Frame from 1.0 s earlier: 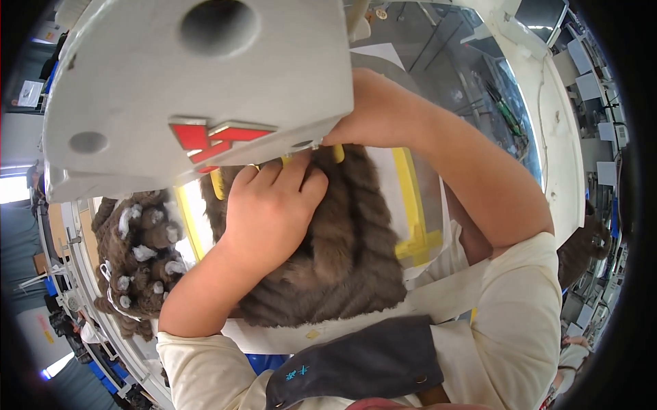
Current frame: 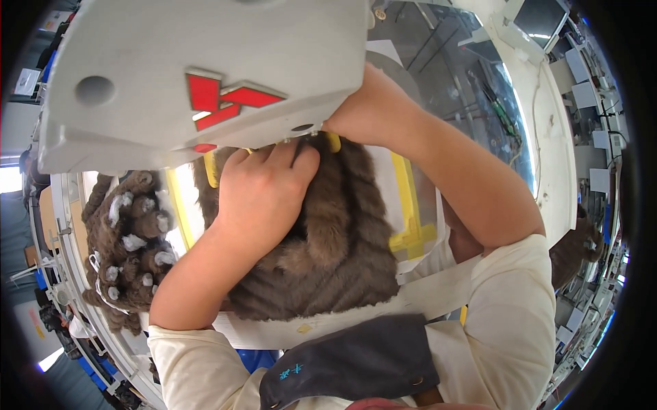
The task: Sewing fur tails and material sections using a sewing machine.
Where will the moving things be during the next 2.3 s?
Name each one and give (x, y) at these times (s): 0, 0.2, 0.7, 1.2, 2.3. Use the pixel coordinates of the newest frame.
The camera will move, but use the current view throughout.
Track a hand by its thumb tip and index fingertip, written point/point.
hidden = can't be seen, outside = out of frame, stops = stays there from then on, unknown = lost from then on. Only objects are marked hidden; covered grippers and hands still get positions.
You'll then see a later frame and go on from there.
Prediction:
brown fur tail loop: (325, 228) (324, 215) (327, 218) (332, 214) (342, 212)
left hand: (289, 172)/(299, 157) (288, 172)/(296, 156) (297, 168)/(297, 160) (300, 175)/(301, 166) (305, 177)/(310, 154)
right hand: (317, 115)/(323, 105) (337, 133)/(325, 124) (353, 156)/(325, 149) (351, 154)/(328, 146) (362, 139)/(329, 134)

